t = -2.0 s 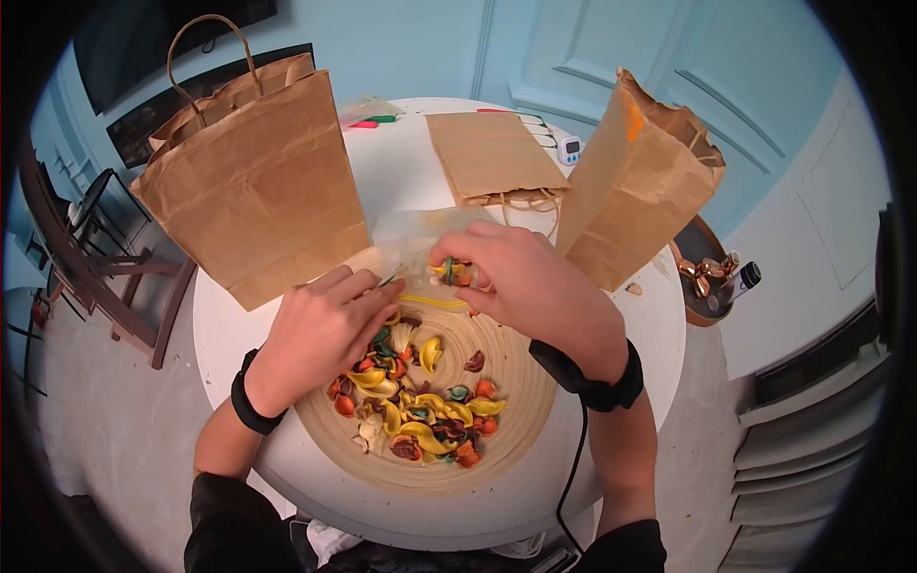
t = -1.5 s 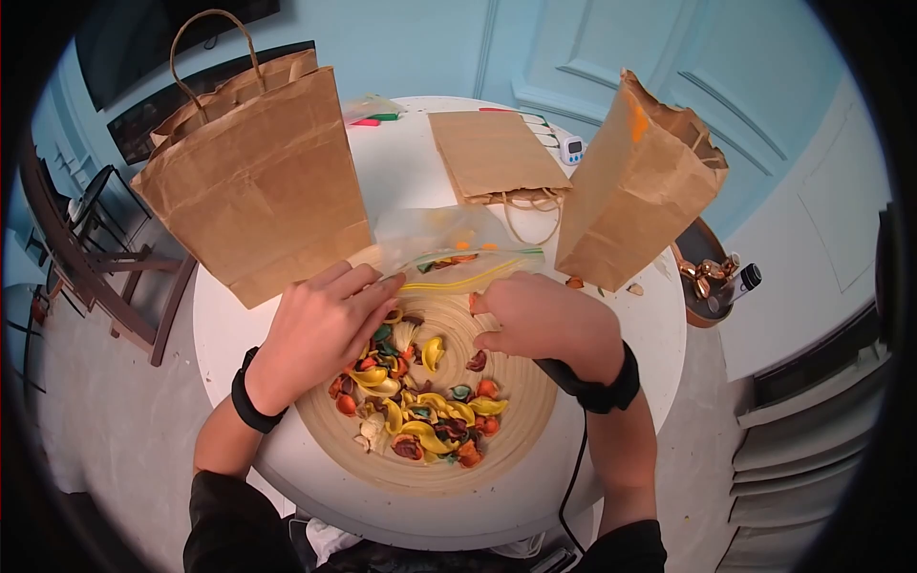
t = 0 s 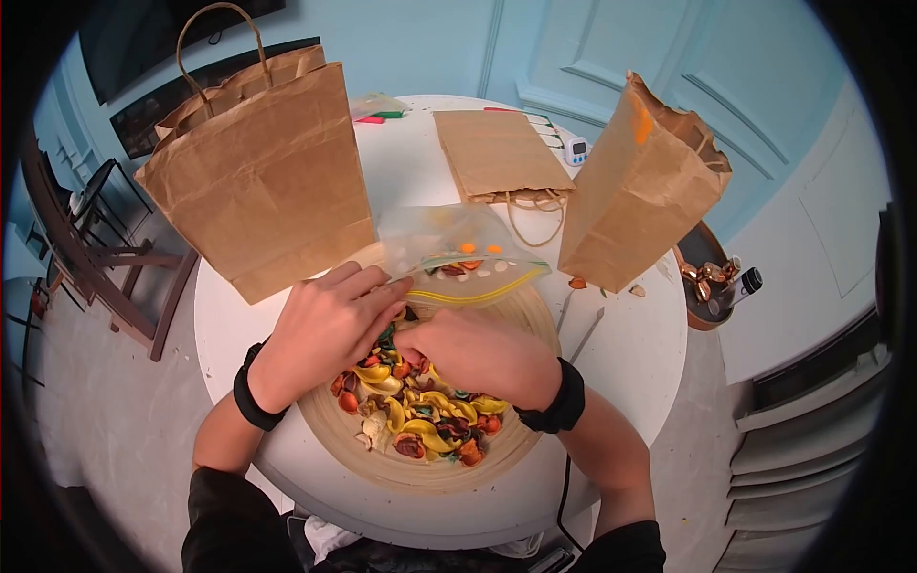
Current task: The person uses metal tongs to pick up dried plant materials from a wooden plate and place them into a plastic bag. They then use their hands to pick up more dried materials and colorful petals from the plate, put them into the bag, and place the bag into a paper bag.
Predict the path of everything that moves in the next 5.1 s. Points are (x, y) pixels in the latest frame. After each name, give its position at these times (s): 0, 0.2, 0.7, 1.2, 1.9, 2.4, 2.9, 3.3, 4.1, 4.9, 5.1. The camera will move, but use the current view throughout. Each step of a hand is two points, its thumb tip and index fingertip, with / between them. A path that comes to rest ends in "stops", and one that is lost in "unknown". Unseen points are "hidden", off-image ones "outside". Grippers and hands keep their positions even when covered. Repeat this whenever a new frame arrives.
clear plastic zip bag: (456, 255) (455, 255) (457, 253) (435, 241) (457, 257) (455, 254) (453, 251) (450, 254) (454, 256) (438, 248) (436, 246)
handful of dried petals: (410, 360) (410, 360) (439, 344) (441, 274) (462, 277) hidden hidden hidden hidden hidden hidden
right hand: (431, 356)/(427, 356) (428, 358)/(430, 357) (449, 358)/(444, 349) (461, 283)/(466, 272) (424, 359)/(417, 351) (446, 339)/(442, 328) (487, 335)/(482, 320) (476, 368)/(471, 356) (469, 375)/(465, 358) (475, 308)/(475, 288) (470, 284)/(469, 268)

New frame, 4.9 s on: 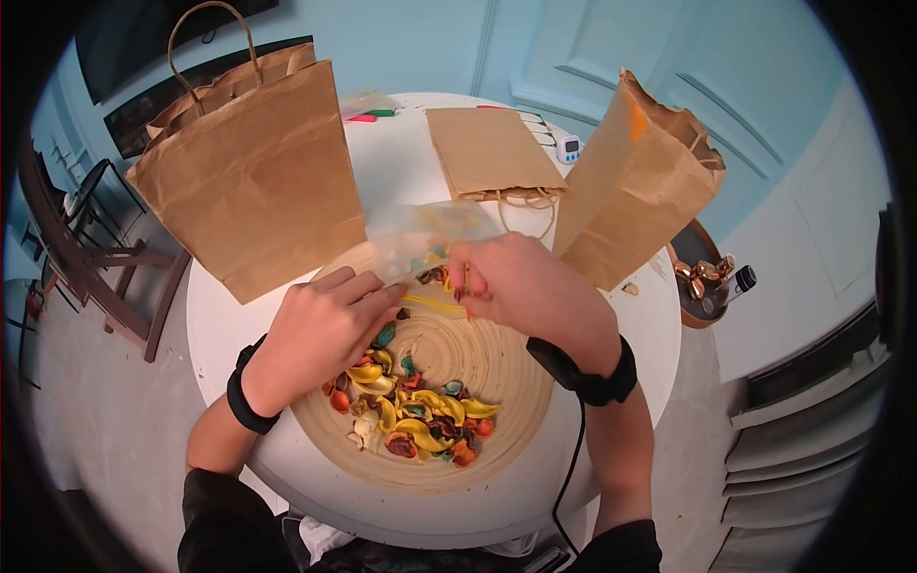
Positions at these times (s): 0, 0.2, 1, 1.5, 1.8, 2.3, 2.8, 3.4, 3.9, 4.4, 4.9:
handful of dried petals: (434, 411) (434, 411) (426, 407) (434, 372) (451, 324) (447, 283) (452, 284) (450, 286) hidden hidden hidden
handful of dried petals: hidden hidden hidden hidden hidden hidden hidden (426, 390) (451, 304) (438, 293) (446, 275)
left hand: (384, 314)/(398, 291) (382, 310)/(394, 290) (381, 310)/(393, 288) (382, 311)/(392, 289) (382, 313)/(392, 291) (382, 315)/(395, 289) (387, 315)/(398, 292) (384, 320)/(399, 295) (383, 321)/(400, 297) (381, 319)/(398, 294) (371, 284)/(372, 280)
right hand: (466, 307)/(466, 286) (461, 282)/(460, 266) (442, 431)/(421, 386) (438, 372)/(425, 352) (445, 342)/(439, 315) (452, 295)/(439, 268) (427, 426)/(421, 388) (437, 389)/(420, 362) (460, 319)/(444, 285) (464, 295)/(442, 273) (441, 420)/(429, 366)

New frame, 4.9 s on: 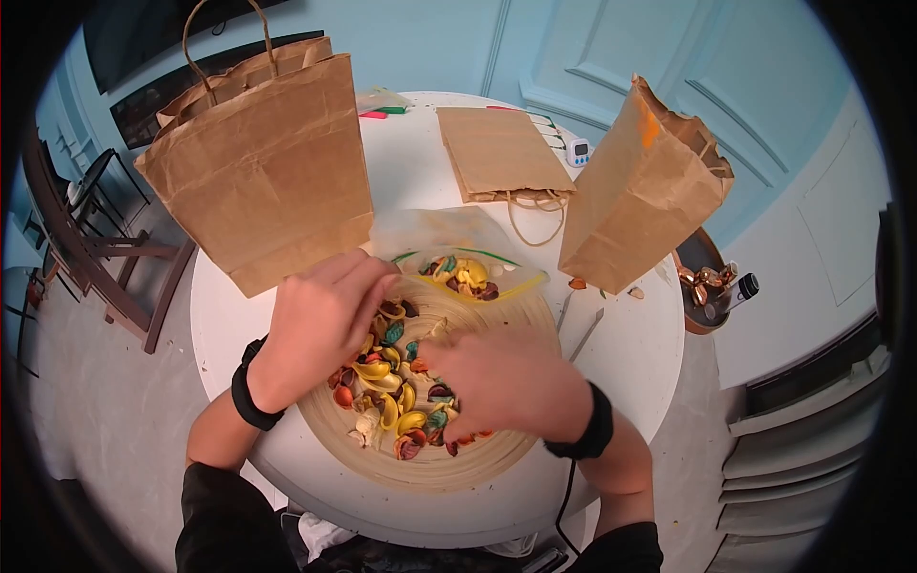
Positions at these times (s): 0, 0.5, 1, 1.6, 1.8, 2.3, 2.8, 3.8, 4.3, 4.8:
clear plastic zip bag: (456, 255) (457, 259) (448, 256) (433, 240) (430, 243) (450, 245) (444, 245) (464, 258) stops
handful of dried petals: (440, 417) (429, 409) (459, 333) (447, 291) (456, 284) (458, 281) (448, 262) (452, 266) stops
handful of dried petals: hidden hidden (466, 399) (466, 399) (466, 399) (466, 399) (466, 399) (445, 407) (432, 371) (429, 365)
left hand: (383, 281)/(384, 277) (378, 277)/(378, 276) (402, 317)/(393, 313) (394, 299)/(382, 296) (389, 291)/(379, 288) (400, 307)/(398, 299) (398, 305)/(391, 297) (395, 299)/(387, 295) (402, 302)/(393, 295) (402, 304)/(391, 297)
right hand: (448, 419)/(437, 364) (431, 390)/(421, 380) (452, 348)/(453, 327) (453, 304)/(436, 281) (465, 302)/(449, 272) (468, 305)/(464, 266) (461, 296)/(475, 267) (440, 391)/(439, 380) (439, 365)/(450, 356) (438, 365)/(442, 356)

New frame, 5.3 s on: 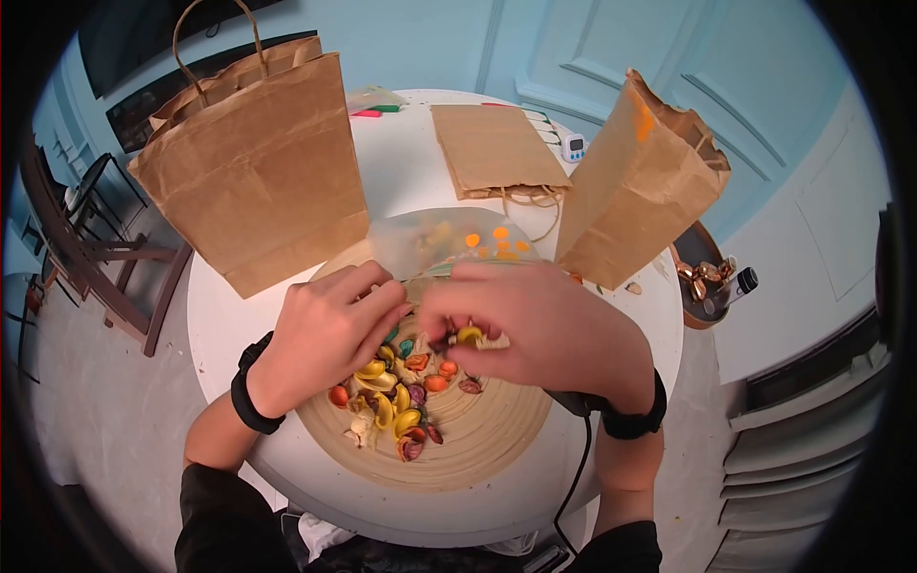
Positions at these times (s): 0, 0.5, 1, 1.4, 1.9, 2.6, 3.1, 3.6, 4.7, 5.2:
clear plastic zip bag: (456, 246) (431, 241) (460, 256) (458, 255) (461, 254) (423, 243) (420, 245) (419, 245) (452, 259) (451, 259)
handful of dried petals: (458, 337) (460, 275) (448, 274) (448, 274) (450, 277) hidden hidden hidden hidden hidden
handful of dried petals: hidden hidden hidden hidden (392, 342) (451, 297) (447, 288) (455, 282) stops
right hand: (454, 354)/(450, 335) (452, 292)/(448, 272) (453, 404)/(432, 359) (423, 399)/(380, 335) (413, 368)/(404, 366) (453, 313)/(445, 287) (454, 298)/(446, 275) (446, 295)/(449, 279) (409, 392)/(387, 373) (406, 368)/(414, 361)

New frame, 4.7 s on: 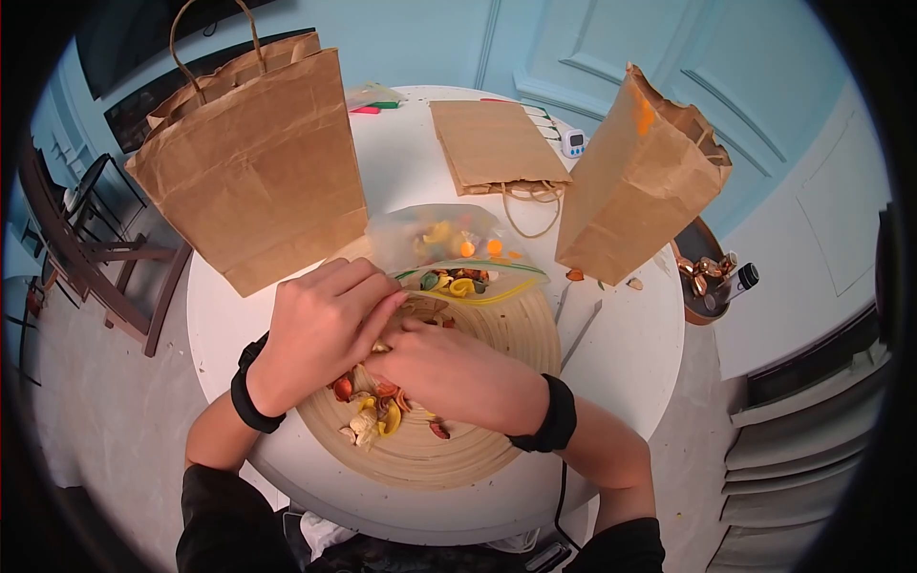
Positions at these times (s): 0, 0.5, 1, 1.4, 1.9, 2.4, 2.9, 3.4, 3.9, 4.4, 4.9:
clear plastic zip bag: (453, 255) (452, 255) (451, 249) (432, 249) (430, 252) (429, 253) (412, 272) (416, 262) (426, 255) (439, 258) (445, 258)
left hand: (393, 298)/(389, 296) (392, 299)/(388, 296) (397, 299)/(386, 296) (395, 302)/(389, 298) (408, 319)/(406, 296) (407, 322)/(411, 286) (344, 543)/(408, 469) (397, 356)/(399, 316) (382, 318)/(375, 305) (372, 285)/(367, 281) (381, 287)/(371, 285)
right hand: (411, 390)/(389, 371) (407, 366)/(416, 358) (425, 367)/(432, 346) (455, 291)/(463, 278) (460, 271)/(466, 264) (457, 266)/(463, 257) (442, 273)/(450, 268) (443, 277)/(454, 272) (425, 331)/(427, 316) (391, 405)/(367, 318) (396, 385)/(378, 357)

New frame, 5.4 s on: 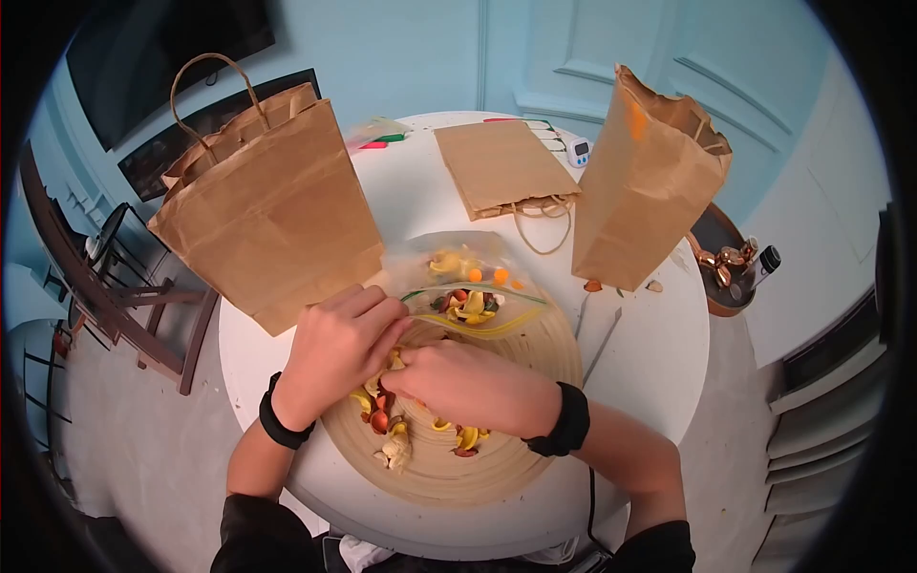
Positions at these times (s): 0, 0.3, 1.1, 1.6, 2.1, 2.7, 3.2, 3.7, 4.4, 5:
clear plastic zip bag: (463, 285) (464, 285) (428, 277) (458, 318) (461, 273) (466, 290) (445, 279) (446, 274) (448, 280) (449, 281)
handful of dried petals: (400, 370) (427, 379) (444, 302) hidden hidden hidden hidden hidden hidden hidden
left hand: (401, 321)/(394, 322) (404, 326)/(394, 325) (417, 357)/(421, 344) (431, 567)/(398, 541) outside/(389, 565) (397, 359)/(419, 333) (387, 320)/(387, 315) (387, 318)/(387, 313) (386, 319)/(385, 314) (392, 322)/(401, 305)
right hand: (423, 394)/(405, 387) (431, 385)/(424, 374) (462, 304)/(459, 299) (472, 321)/(476, 312) (474, 343)/(472, 325) (467, 385)/(467, 376) (458, 377)/(439, 348) (479, 350)/(448, 316) (460, 407)/(438, 366) (448, 389)/(448, 384)

